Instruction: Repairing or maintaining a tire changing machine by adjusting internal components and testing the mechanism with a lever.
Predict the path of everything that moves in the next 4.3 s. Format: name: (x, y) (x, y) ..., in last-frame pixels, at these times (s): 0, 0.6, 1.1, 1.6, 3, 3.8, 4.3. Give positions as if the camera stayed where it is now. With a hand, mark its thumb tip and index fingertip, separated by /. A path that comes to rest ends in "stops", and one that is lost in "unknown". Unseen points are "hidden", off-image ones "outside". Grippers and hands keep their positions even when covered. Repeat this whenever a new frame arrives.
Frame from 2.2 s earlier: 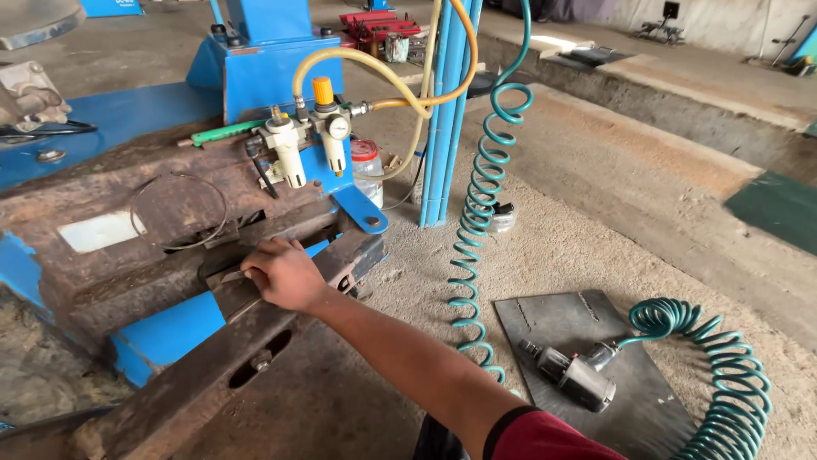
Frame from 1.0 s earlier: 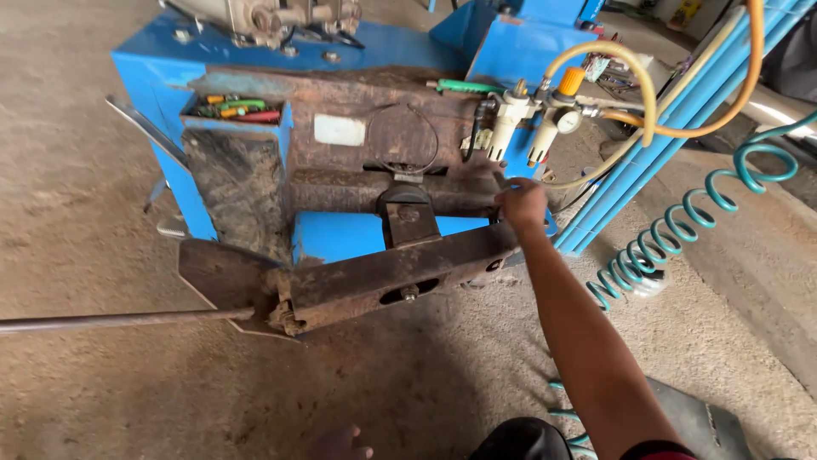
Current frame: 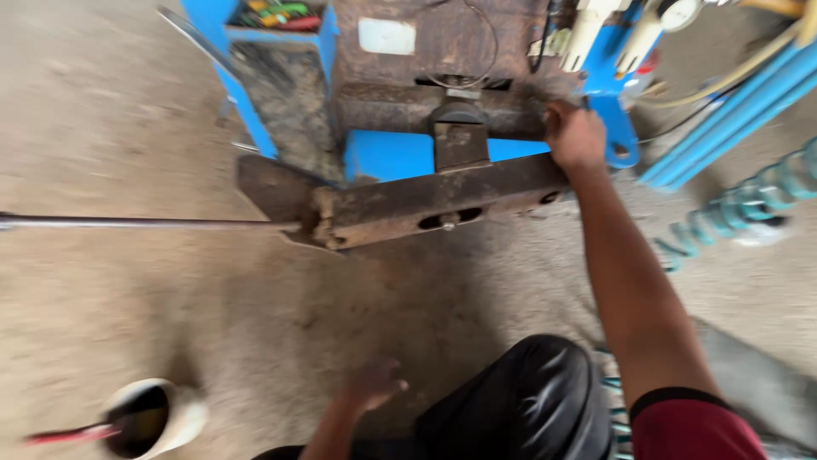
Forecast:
small wire brush: (544, 107) (532, 129) (536, 112) (541, 94) (566, 110) stops
left hand: (404, 384)/(392, 363) (405, 405)/(393, 391) unknown
right hand: (548, 114)/(548, 106) (538, 129)/(538, 130) (548, 114)/(550, 111) (554, 101)/(549, 92) (583, 131)/(579, 125) (592, 124)/(591, 123) (582, 138)/(580, 132)

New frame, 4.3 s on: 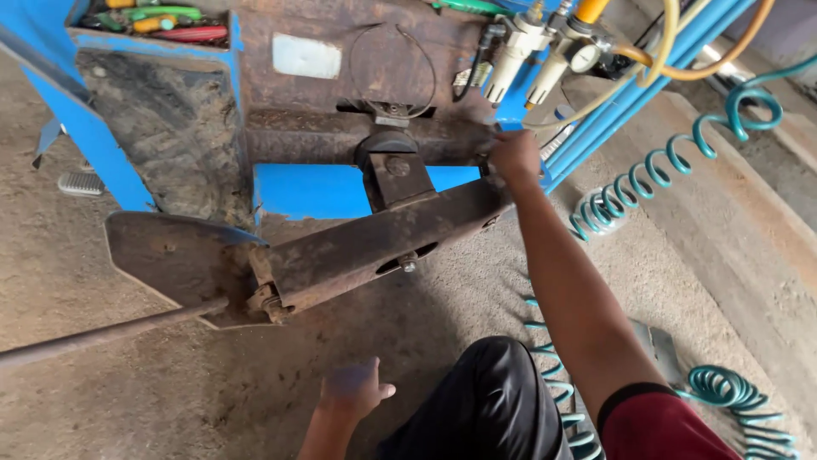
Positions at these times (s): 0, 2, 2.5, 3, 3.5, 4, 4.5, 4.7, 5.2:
small wire brush: (485, 124) (463, 136) (452, 138) (450, 140) (433, 142) (451, 136) (445, 139) (451, 140) (441, 140)
left hand: (390, 392)/(370, 363) (588, 370)/(573, 358) (383, 429)/(375, 415) (415, 428)/(401, 409) (408, 427)/(395, 409) (403, 427)/(389, 408) (408, 430)/(390, 410) (407, 429)/(391, 407) (399, 431)/(384, 408)
right hand: (499, 150)/(495, 144) (467, 148)/(462, 144) (460, 154)/(451, 141) (458, 150)/(448, 134) (453, 149)/(442, 136) (454, 144)/(448, 130) (459, 145)/(451, 132) (453, 153)/(443, 141) (450, 150)/(440, 144)

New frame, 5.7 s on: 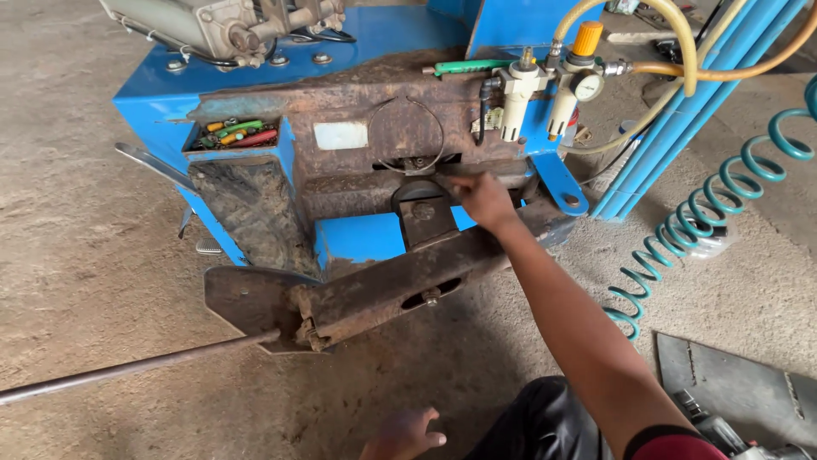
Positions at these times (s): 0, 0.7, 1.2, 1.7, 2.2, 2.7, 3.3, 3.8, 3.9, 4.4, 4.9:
small wire brush: (447, 185) (430, 180) (440, 184) (446, 184) (436, 176) (428, 176) (426, 176) (430, 179) (435, 182) (436, 169) (429, 175)
left hand: (441, 438)/(432, 416) (445, 440)/(438, 416) (448, 446)/(440, 419) (447, 438)/(437, 410) (451, 432)/(442, 407) (449, 426)/(441, 400) (449, 423)/(442, 398) (448, 424)/(442, 396) (439, 435)/(430, 405) (444, 433)/(437, 401) (442, 425)/(436, 395)
right hand: (463, 186)/(456, 178) (448, 190)/(439, 176) (450, 193)/(443, 178) (462, 188)/(447, 174) (452, 180)/(439, 169) (443, 182)/(431, 172) (439, 177)/(430, 167) (440, 189)/(431, 175) (444, 187)/(435, 173) (434, 184)/(434, 178) (441, 184)/(427, 168)

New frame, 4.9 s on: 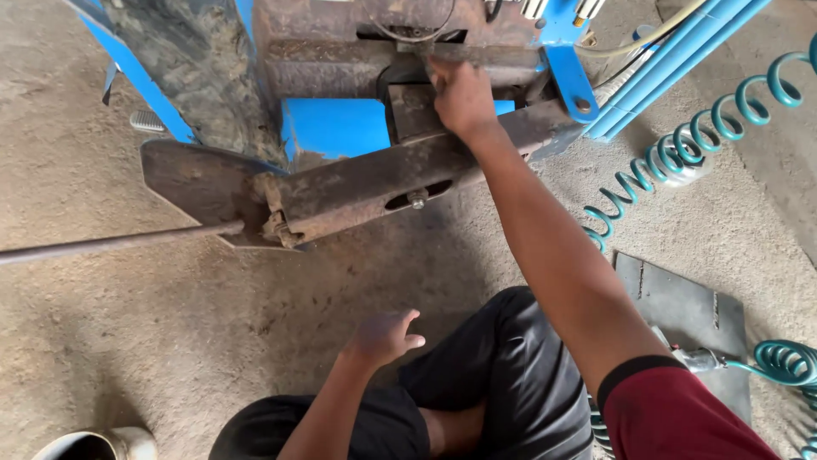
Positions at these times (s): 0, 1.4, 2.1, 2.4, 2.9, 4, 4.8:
small wire brush: (430, 68) (432, 82) (479, 57) (482, 54) (484, 54) (510, 86) (500, 89)
left hand: (420, 341)/(414, 313) (461, 312)/(467, 296) (421, 84)/(421, 53) (418, 81)/(415, 61) (425, 79)/(427, 63) (420, 403)/(412, 400) (423, 407)/(414, 389)
right hand: (444, 81)/(429, 58) (442, 95)/(430, 69) (488, 69)/(486, 49) (493, 66)/(492, 47) (493, 67)/(494, 47) (520, 97)/(515, 82) (493, 104)/(496, 98)

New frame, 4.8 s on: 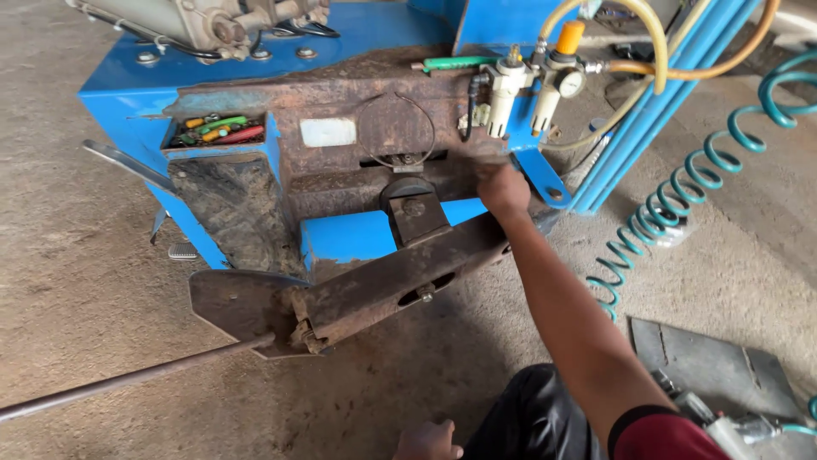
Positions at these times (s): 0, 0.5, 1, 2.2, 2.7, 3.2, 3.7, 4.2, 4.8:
small wire brush: (479, 167) (447, 172) (449, 170) (443, 164) (438, 165) (437, 163) (437, 164) (443, 172) (446, 168)
left hand: (457, 449)/(446, 435) (460, 448)/(445, 432) (458, 445)/(442, 430) (455, 449)/(439, 435) (456, 451)/(438, 440) (457, 451)/(439, 438) (459, 450)/(446, 434) (528, 325)/(527, 295) (414, 420)/(407, 404)
right hand: (475, 179)/(477, 174) (460, 179)/(450, 168) (459, 170)/(453, 158) (450, 167)/(443, 154) (450, 165)/(445, 153) (443, 166)/(440, 155) (445, 170)/(439, 158) (452, 177)/(442, 165) (453, 175)/(442, 164)

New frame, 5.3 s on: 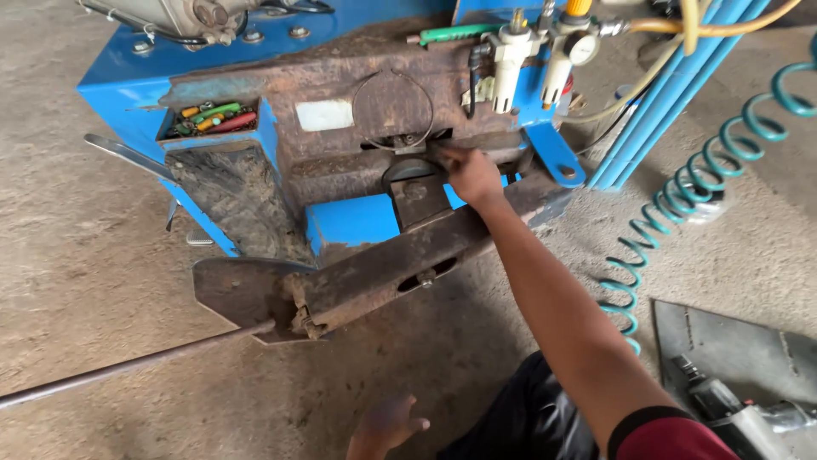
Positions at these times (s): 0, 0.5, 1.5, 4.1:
small wire brush: (440, 156) (485, 155) (473, 148) (490, 152)
right hand: (462, 163)/(449, 147) (492, 166)/(486, 159) (485, 164)/(491, 159) (504, 164)/(511, 163)

